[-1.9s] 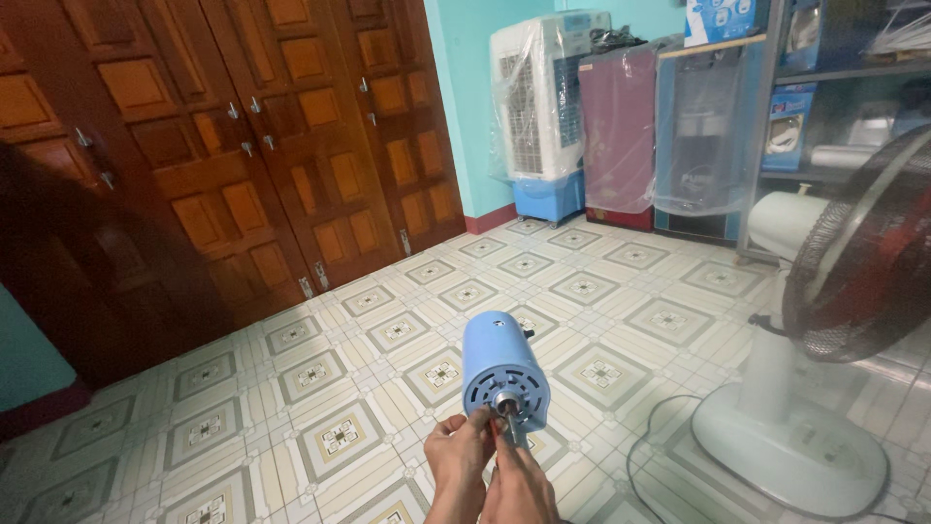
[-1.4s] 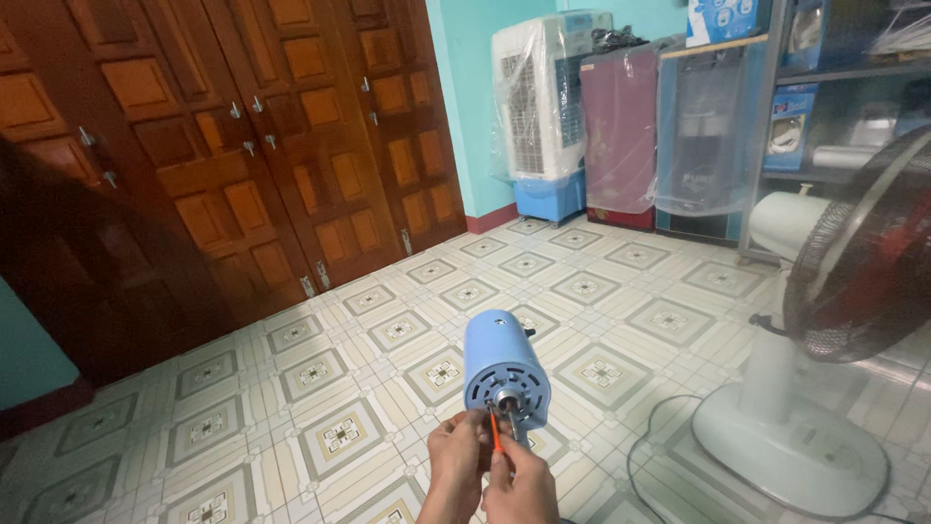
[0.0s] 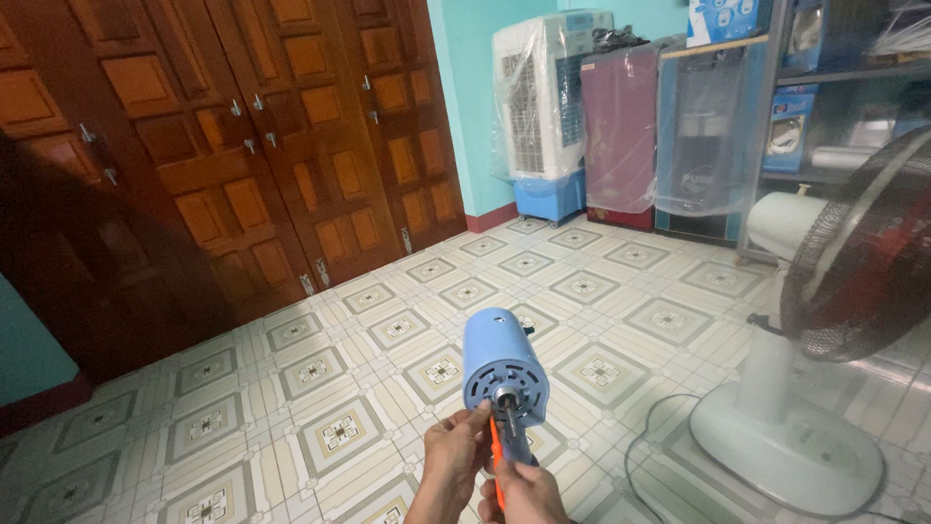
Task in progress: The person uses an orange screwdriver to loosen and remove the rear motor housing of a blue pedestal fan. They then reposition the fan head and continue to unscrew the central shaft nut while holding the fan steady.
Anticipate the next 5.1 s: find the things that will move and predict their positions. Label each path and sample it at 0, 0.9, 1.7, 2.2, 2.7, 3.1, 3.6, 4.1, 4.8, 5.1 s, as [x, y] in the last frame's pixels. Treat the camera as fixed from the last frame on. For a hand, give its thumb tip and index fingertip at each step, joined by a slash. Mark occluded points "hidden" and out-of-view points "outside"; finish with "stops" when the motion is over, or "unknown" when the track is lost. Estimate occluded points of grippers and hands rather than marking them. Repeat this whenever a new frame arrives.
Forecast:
orange screwdriver: [498, 454] [497, 438] [492, 421] [496, 418] [497, 417] [503, 428] [496, 437] [495, 422] [502, 437] [504, 436]
left hand: [483, 404]/[486, 418] [477, 407]/[464, 363] [483, 405]/[486, 344] stops
right hand: [498, 457]/[486, 469] [496, 461]/[505, 440] [504, 468]/[506, 415] [509, 468]/[514, 421] [512, 471]/[507, 419] [508, 466]/[503, 423] [495, 463]/[507, 439] [505, 441]/[504, 417] [494, 426]/[498, 407] [496, 422]/[503, 402]

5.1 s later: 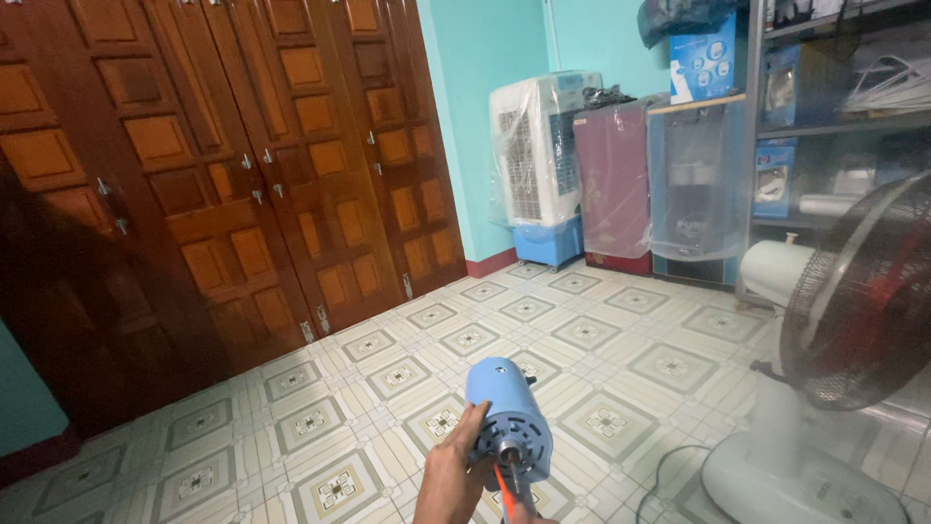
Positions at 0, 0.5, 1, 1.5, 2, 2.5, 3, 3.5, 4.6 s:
right hand: [498, 480]/[505, 458] [503, 486]/[513, 466] [501, 483]/[510, 462] [504, 494]/[518, 482] [503, 485]/[506, 480] [504, 496]/[502, 484] [507, 501]/[514, 510] [497, 495]/[498, 517] [494, 499]/[500, 519]

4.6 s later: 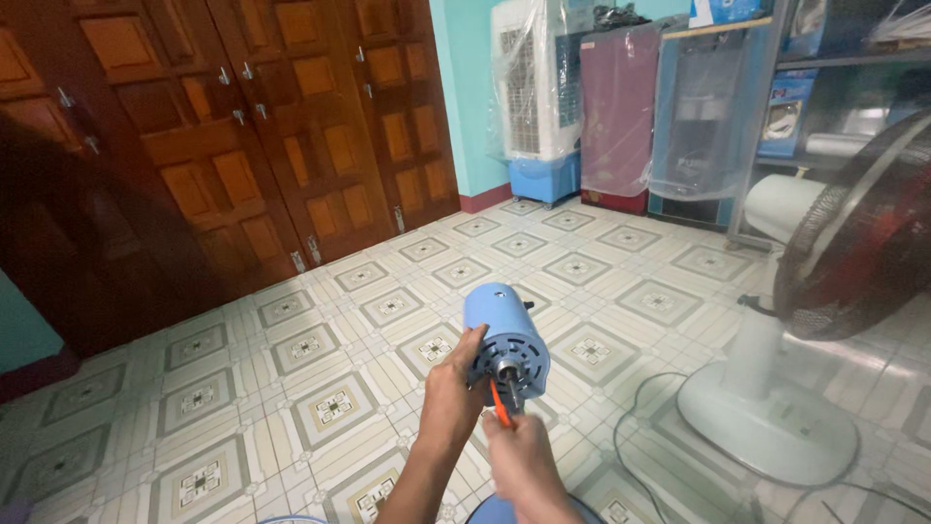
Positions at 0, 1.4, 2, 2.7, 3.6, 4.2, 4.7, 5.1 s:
right hand: [495, 412]/[501, 430] [498, 411]/[510, 416] [482, 426]/[502, 411] [533, 424]/[513, 445] [510, 419]/[501, 433] [498, 420]/[506, 434] [497, 411]/[496, 429] [487, 412]/[501, 426]

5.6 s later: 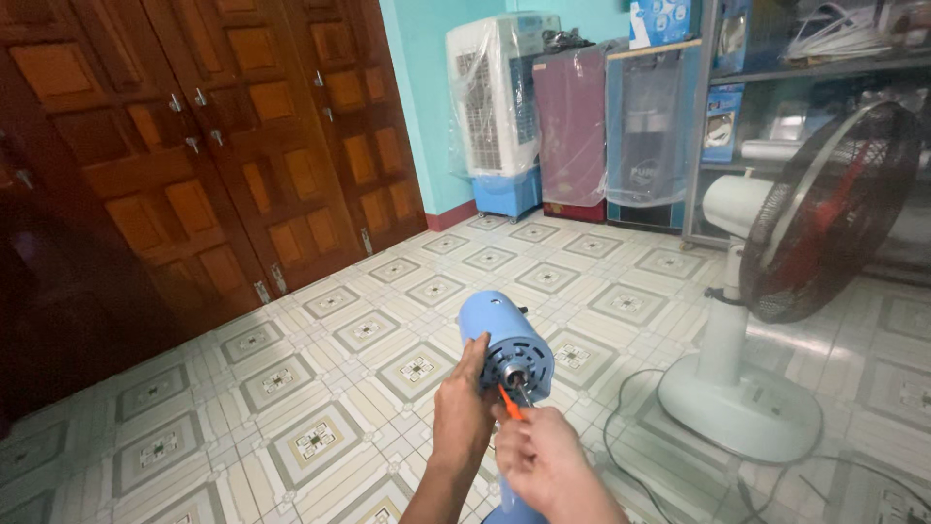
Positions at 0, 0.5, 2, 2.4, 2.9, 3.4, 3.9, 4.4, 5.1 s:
orange screwdriver: [511, 406] [507, 401] [505, 395] [513, 408] [509, 400] [508, 404] [513, 414] [524, 518] outside
left hand: [489, 387]/[482, 332] [495, 389]/[483, 331] [491, 391]/[484, 335] [496, 391]/[485, 332] [494, 391]/[485, 334] [497, 393]/[486, 337] [498, 406]/[482, 337] outside/[428, 511] outside
right hand: [516, 398]/[501, 420] [516, 411]/[511, 420] [517, 417]/[510, 433] [524, 410]/[505, 423] [516, 416]/[512, 429] [509, 415]/[512, 432] [521, 421]/[505, 442] outside/[539, 521] outside

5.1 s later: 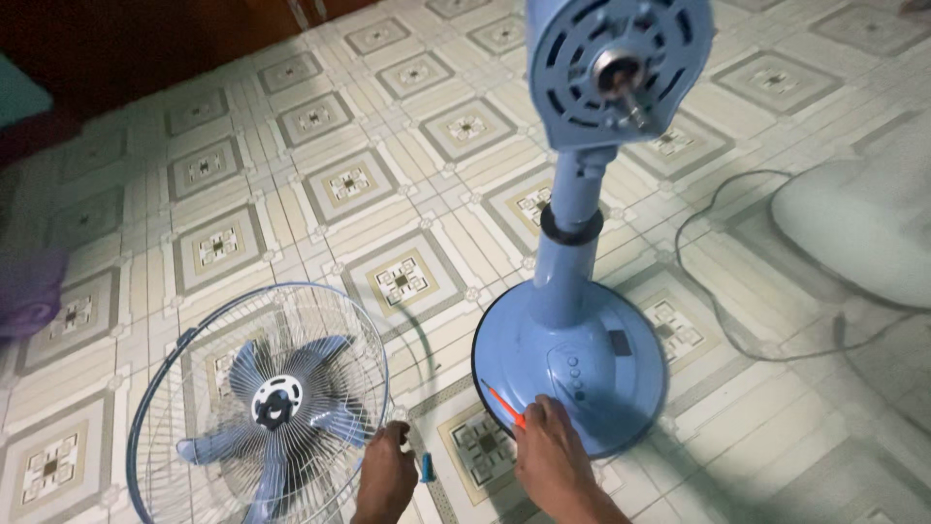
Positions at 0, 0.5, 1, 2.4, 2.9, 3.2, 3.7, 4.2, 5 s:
orange screwdriver: [508, 408] [513, 448] hidden [634, 374] [628, 252] [626, 227] [637, 170] [640, 153] [642, 144]
left hand: [412, 452]/[408, 427] [439, 391]/[442, 362] [450, 416]/[446, 409] [565, 249]/[581, 276] [575, 187]/[594, 219] [577, 160]/[600, 193] [585, 135]/[604, 143] [580, 119]/[607, 133] [574, 119]/[597, 135]
right hand: [519, 429]/[532, 419] [522, 465]/[531, 444] [536, 444]/[545, 430] [651, 418]/[641, 334] [670, 364]/[662, 263] [637, 295]/[637, 240] [634, 238]/[649, 143] [633, 219]/[651, 119] [649, 202]/[633, 170]

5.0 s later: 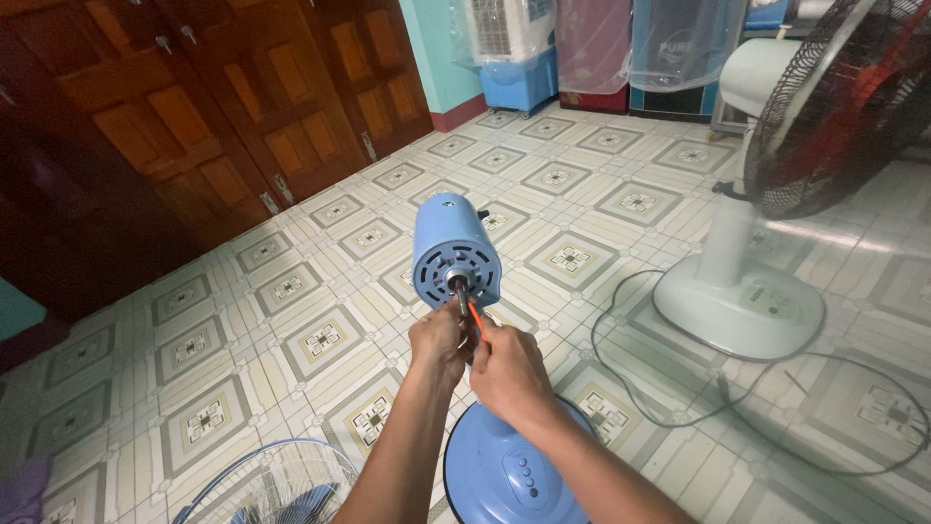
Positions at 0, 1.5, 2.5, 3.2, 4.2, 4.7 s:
right hand: [482, 342]/[477, 327] [486, 361]/[484, 314] [477, 323]/[470, 326] [472, 329]/[468, 338] [485, 334]/[497, 324] [482, 323]/[470, 339]

